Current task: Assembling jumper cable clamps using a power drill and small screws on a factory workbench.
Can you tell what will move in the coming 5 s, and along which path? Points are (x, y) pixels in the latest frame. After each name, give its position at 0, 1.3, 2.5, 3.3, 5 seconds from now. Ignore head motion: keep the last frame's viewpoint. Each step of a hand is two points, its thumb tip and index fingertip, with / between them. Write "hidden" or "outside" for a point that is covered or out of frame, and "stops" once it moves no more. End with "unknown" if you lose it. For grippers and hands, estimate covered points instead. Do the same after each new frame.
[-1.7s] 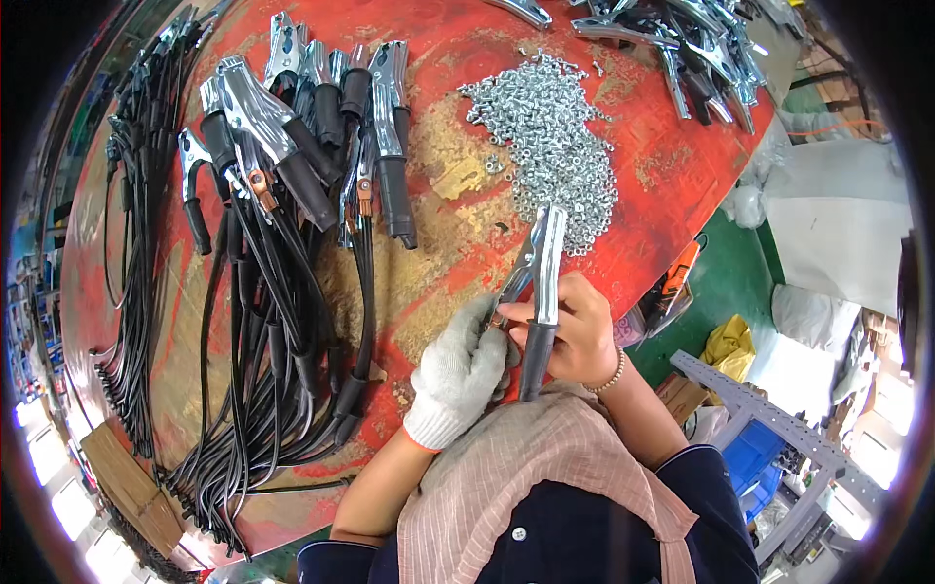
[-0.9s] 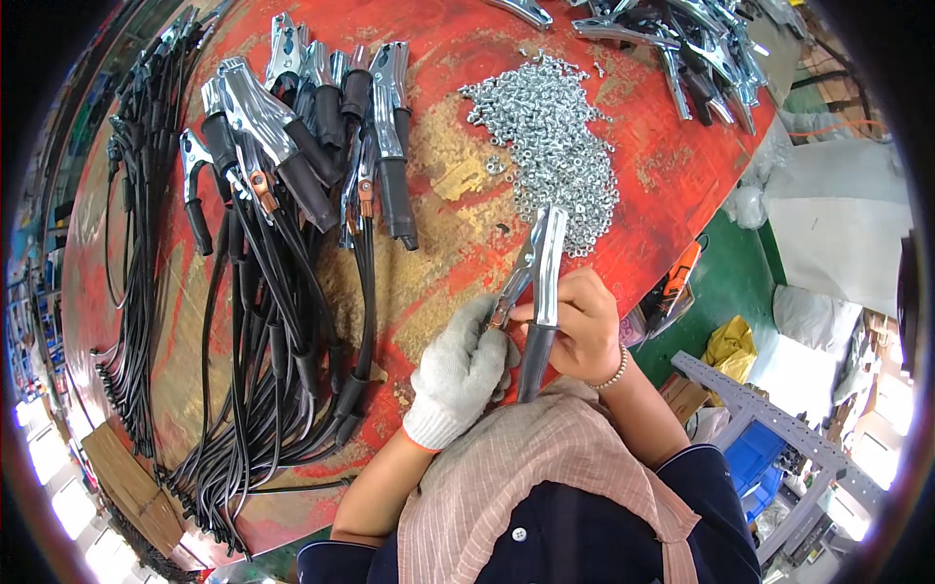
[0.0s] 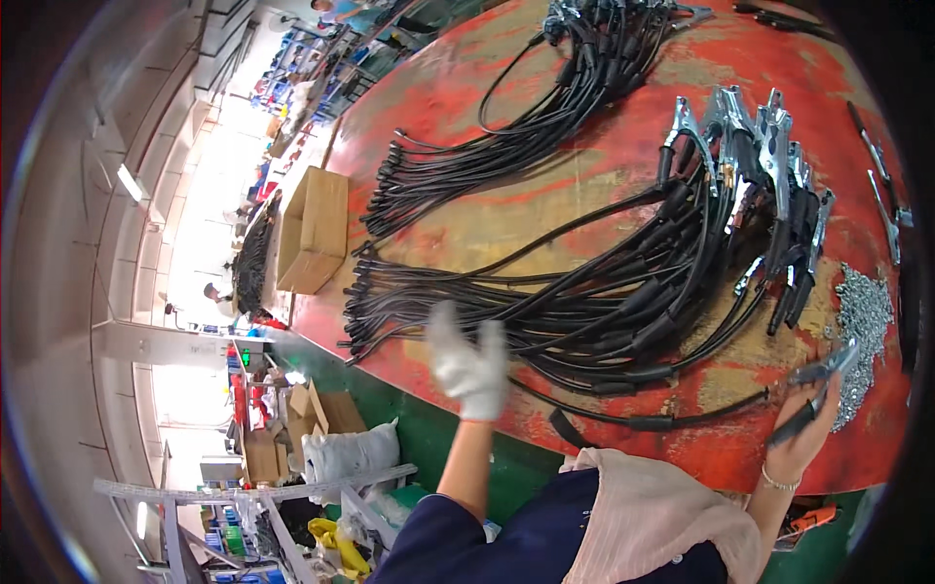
silver clamp with black grip and cable: (823, 383) (798, 340) (697, 530) stops
bundle of black cables with silver clamps: (694, 248) (724, 189) (698, 320) (689, 341) (660, 379)
left hand: (490, 325)/(449, 306) (676, 112)/(659, 92) (696, 169)/(686, 146) (719, 307)/(756, 269) (771, 358)/(795, 319)
right hand: (835, 380)/(831, 349) (770, 363)/(800, 330) (788, 483)/(800, 475) (819, 532)/(825, 522) (790, 439)/(826, 389)

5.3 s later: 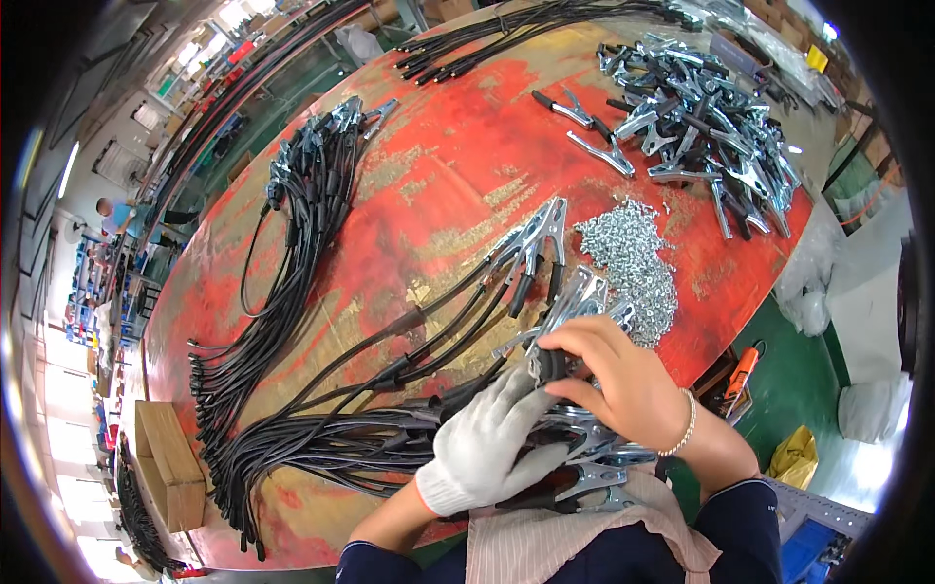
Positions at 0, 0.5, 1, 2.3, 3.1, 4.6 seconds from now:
orange and black power drill: (742, 374) (742, 374) (742, 374) (742, 374) (742, 374) (744, 330)
round black nut-holding knob: (548, 362) (563, 365) (563, 369) (452, 339) hidden (438, 321)
bundle of black cables with silver clamps: (467, 438) (474, 418) stops
silver clamp with black grip and cable: (545, 238) (542, 237) (518, 210) (418, 306) (400, 278) (433, 281)
left hand: (552, 450)/(546, 389) (487, 259)/(479, 246) (495, 246)/(497, 253) (448, 391)/(431, 333) (384, 347)/(379, 319) (467, 339)/(463, 305)
right hand: (552, 393)/(552, 342) (556, 393)/(565, 344) (556, 396)/(565, 348) (461, 347)/(442, 328) (727, 411)/(742, 406) unknown

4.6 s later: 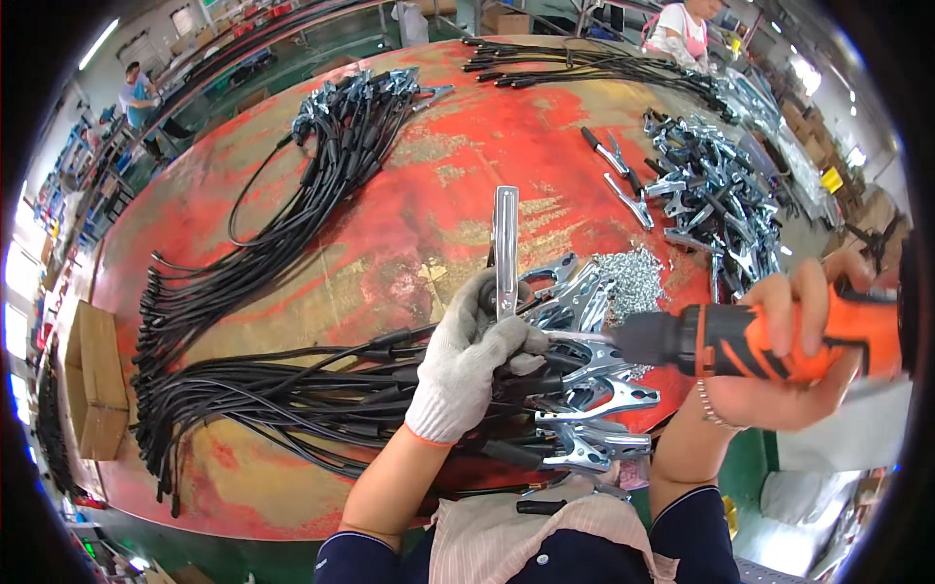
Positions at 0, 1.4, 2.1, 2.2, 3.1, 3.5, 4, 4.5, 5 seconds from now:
orange and black power drill: (782, 339) (729, 364) (671, 226) (659, 229) (733, 300) (736, 310) (633, 231) (583, 221) (752, 287)
round black nut-holding knob: (489, 296) (501, 279) hidden hidden (718, 284) (726, 306) (538, 264) (499, 271) (455, 287)
silver clamp with black grip and cable: (505, 255) (520, 238) (635, 182) (620, 192) (521, 184) stops
silver clamp with black grip and cable: hidden hidden hidden hidden (550, 280) (550, 260) (481, 219) (496, 228) (481, 234)
left hand: (519, 320)/(515, 289) (522, 298)/(503, 261) (550, 257)/(543, 186) (546, 266)/(536, 198) (520, 294)/(498, 279) (533, 282)/(531, 292) (489, 306)/(468, 260) (474, 331)/(470, 263) (490, 306)/(481, 264)
right hand: (847, 368)/(884, 256) (663, 386)/(823, 302) (600, 248)/(611, 215) (586, 256)/(597, 221) (734, 302)/(737, 250) (740, 323)/(731, 274) (566, 273)/(592, 191) (504, 290)/(528, 200) (717, 289)/(783, 179)

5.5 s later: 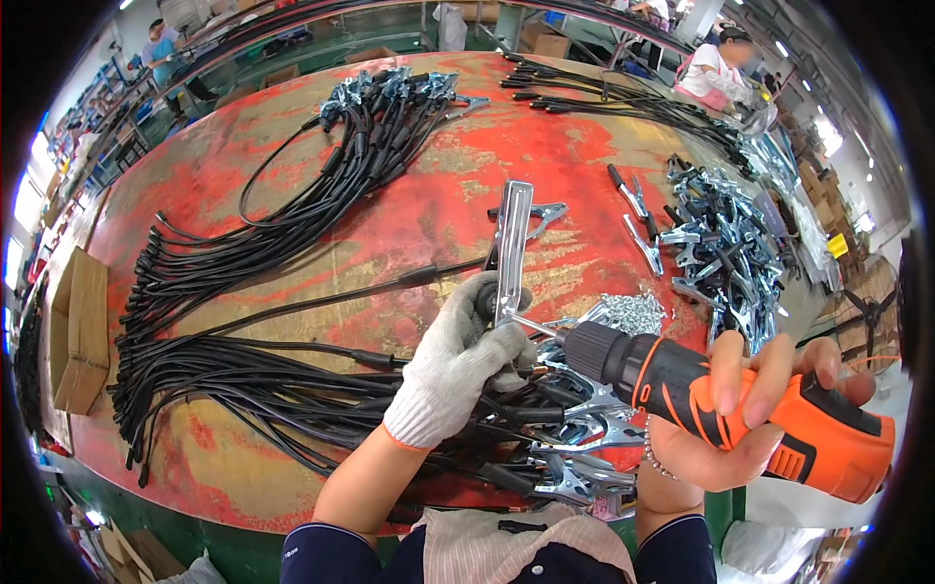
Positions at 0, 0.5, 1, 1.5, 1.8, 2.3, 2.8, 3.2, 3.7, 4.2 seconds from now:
orange and black power drill: (745, 412) (731, 429) (735, 415) (635, 284) (690, 292) (737, 392) (745, 396) (723, 306) (631, 264) (625, 271)
round black nut-holding knob: (489, 301) (501, 302) (510, 296) (576, 289) (624, 283) (754, 388) (742, 396) (625, 308) (526, 284) (530, 295)
silver clamp with black grip and cable: (511, 251) (527, 258) (545, 265) (585, 236) (493, 146) (461, 175) stops
silver clamp with black grip and cable: hidden hidden hidden hidden hidden (582, 319) (625, 277) (658, 229) (548, 220) (557, 236)
left hand: (520, 328)/(516, 294) (530, 327)/(525, 298) (536, 327)/(521, 292) (557, 322)/(538, 236) (515, 217)/(496, 163) (536, 338)/(539, 318) (564, 302)/(555, 308) (550, 323)/(529, 273) (493, 345)/(474, 274) (514, 360)/(507, 290)
right hand: (745, 436)/(849, 349) (676, 480)/(848, 443) (694, 466)/(855, 418) (558, 310)/(579, 263) (656, 293)/(676, 244) (760, 397)/(763, 328) (752, 401)/(759, 341) (649, 328)/(693, 246) (536, 305)/(575, 227) (526, 327)/(563, 241)

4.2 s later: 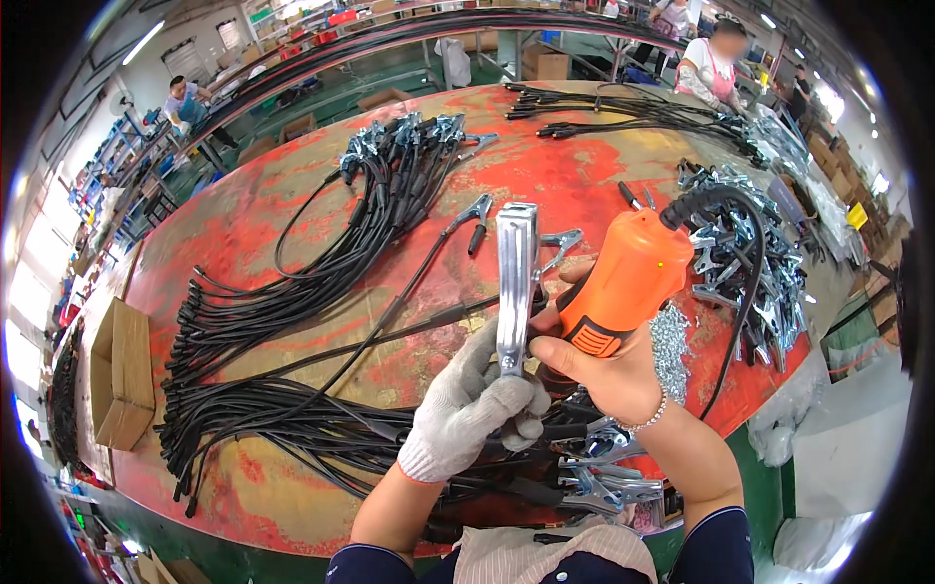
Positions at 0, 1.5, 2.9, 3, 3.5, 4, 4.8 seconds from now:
orange and black power drill: (619, 295) (714, 400) (726, 299) (757, 332) (776, 381) (778, 410) (555, 276)
round black nut-holding knob: (535, 327) (517, 305) (658, 272) (731, 303) (787, 363) (852, 384) (471, 321)
silver clamp with black grip and cable: (514, 289) (542, 253) (491, 207) (501, 199) stops
silver clamp with black grip and cable: hidden hidden hidden hidden (604, 400) (600, 429) (441, 272)
left hand: (523, 386)/(519, 323) (540, 322)/(524, 281) (497, 252)/(484, 218) (540, 308)/(544, 279) (548, 402)/(551, 380) (540, 447)/(545, 439) (452, 362)/(434, 308)
right hand: (534, 355)/(561, 275) (713, 428)/(829, 371) (680, 297)/(698, 250) (753, 325)/(754, 294) (802, 389)/(786, 334) (847, 406)/(859, 312) (488, 330)/(509, 262)

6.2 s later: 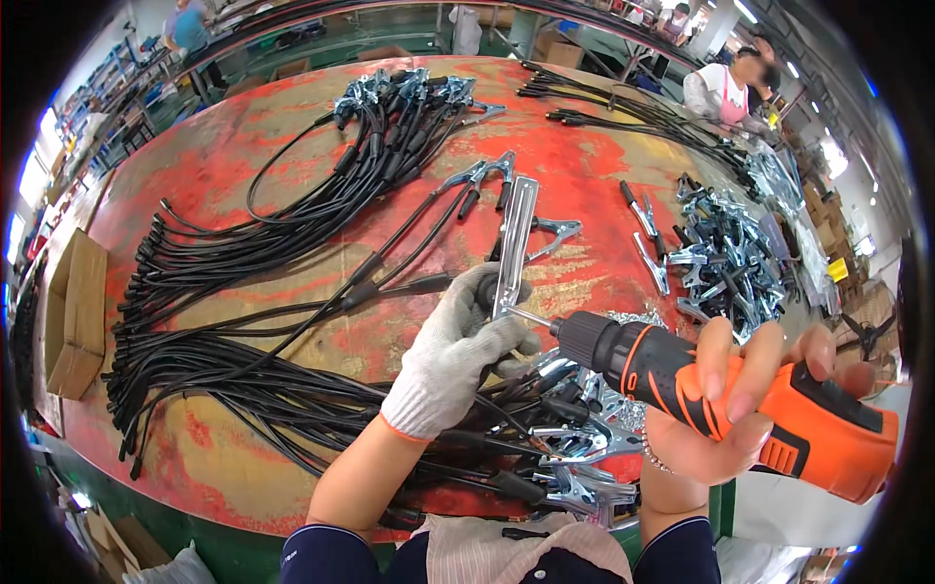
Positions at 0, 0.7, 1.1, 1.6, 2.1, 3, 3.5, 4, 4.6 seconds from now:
orange and black power drill: (745, 401) (725, 430) (786, 420) (580, 282) (772, 313) (745, 469) (755, 477) (789, 392) (620, 281)
round black nut-holding knob: (489, 293) (498, 295) (552, 291) (633, 284) (718, 277) (804, 459) hidden hidden (525, 295)
silver clamp with black grip and cable: (514, 245) (526, 256) (517, 240) (479, 270) (466, 134) (501, 199) (501, 199) (501, 199) hidden
silver clamp with black grip and cable: hidden hidden hidden hidden (637, 444) (655, 426) (659, 443) (632, 299) (553, 237)
left hand: (519, 318)/(512, 287) (524, 318)/(513, 284) (506, 302)/(482, 269) (492, 334)/(463, 273) (481, 183)/(455, 148) (528, 460)/(539, 434) (539, 463)/(554, 449) (541, 344)/(539, 348) (492, 344)/(474, 283)
right hand: (739, 437)/(857, 364) (640, 450)/(846, 418) (709, 430)/(764, 344) (513, 338)/(533, 273) (738, 306)/(755, 266) (788, 487)/(810, 434) (819, 474)/(830, 439) (863, 400)/(874, 338) (537, 315)/(569, 251)

